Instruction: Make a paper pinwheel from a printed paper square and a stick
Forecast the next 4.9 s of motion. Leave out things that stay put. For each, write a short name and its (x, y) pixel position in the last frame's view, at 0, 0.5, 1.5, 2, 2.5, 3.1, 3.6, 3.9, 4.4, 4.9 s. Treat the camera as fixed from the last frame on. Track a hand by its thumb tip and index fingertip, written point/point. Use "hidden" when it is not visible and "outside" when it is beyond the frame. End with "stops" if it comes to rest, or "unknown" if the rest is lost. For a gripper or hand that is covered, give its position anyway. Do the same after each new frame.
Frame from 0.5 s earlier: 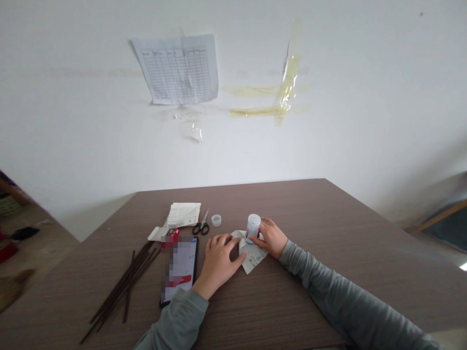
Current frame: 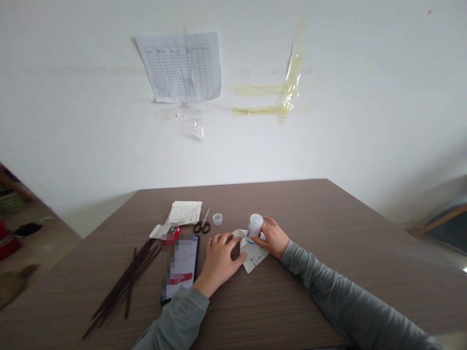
white glue bottle with blue top: (255, 227) (263, 219) (268, 209) (266, 212) (266, 212) (258, 207) (236, 210) (232, 210) stops
printed paper square pinwheel: (250, 249) (251, 247) (252, 245) (252, 245) (251, 245) (249, 245) (241, 242) stops
left hand: (240, 253)/(242, 240) (239, 254)/(241, 241) (239, 254)/(241, 239) (240, 253)/(241, 240) (239, 253)/(240, 239) (237, 253)/(238, 239) (227, 249)/(231, 237) (227, 248)/(230, 237) (227, 246)/(230, 236) (238, 251)/(235, 239)
right hand: (248, 236)/(254, 239) (252, 227)/(252, 227) (271, 216)/(260, 205) (267, 218)/(257, 211) (265, 217)/(272, 210) (254, 214)/(256, 207) (232, 217)/(233, 209) (229, 218)/(229, 207) (240, 220)/(238, 210) (254, 250)/(248, 249)

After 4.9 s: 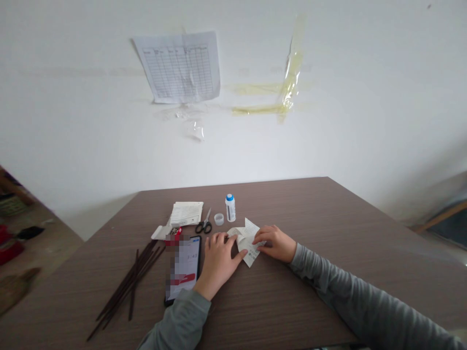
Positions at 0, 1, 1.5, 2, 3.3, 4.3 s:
left hand: (240, 249)/(237, 238) (238, 248)/(237, 236) (238, 247)/(240, 239) (236, 247)/(240, 240) (238, 240)/(243, 240) (240, 242)/(247, 239)
right hand: (256, 248)/(250, 247) (259, 249)/(248, 246) (256, 239)/(248, 240) (254, 238)/(249, 240) (256, 239)/(249, 242) (255, 241)/(248, 240)

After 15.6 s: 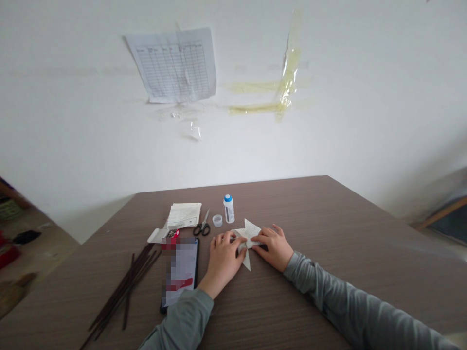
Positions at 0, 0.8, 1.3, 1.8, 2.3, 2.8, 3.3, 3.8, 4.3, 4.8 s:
left hand: (239, 248)/(245, 242) (239, 249)/(247, 241) (238, 249)/(242, 238) (235, 247)/(241, 234) (232, 247)/(241, 232) (241, 248)/(245, 236) (243, 253)/(246, 237) stops
right hand: (254, 245)/(249, 243) (254, 245)/(248, 243) (254, 245)/(248, 242) (250, 244)/(247, 242) (261, 243)/(251, 239) (260, 239)/(254, 237) (255, 240)/(249, 236) stops

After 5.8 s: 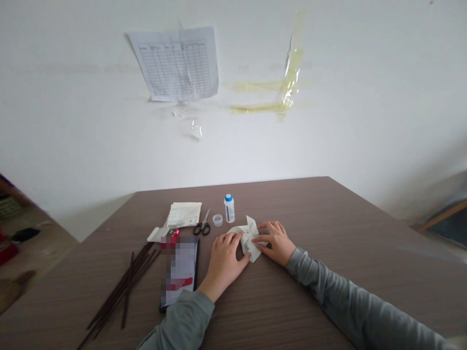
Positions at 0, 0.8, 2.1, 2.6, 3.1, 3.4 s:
white glue bottle with blue top: (229, 209) (229, 209) (242, 200) (267, 207) (258, 219) (255, 220)
right hand: (256, 244)/(250, 243) (255, 233)/(245, 219) (249, 212)/(235, 201) (258, 213)/(259, 206) (249, 221)/(258, 226) (245, 225)/(256, 229)

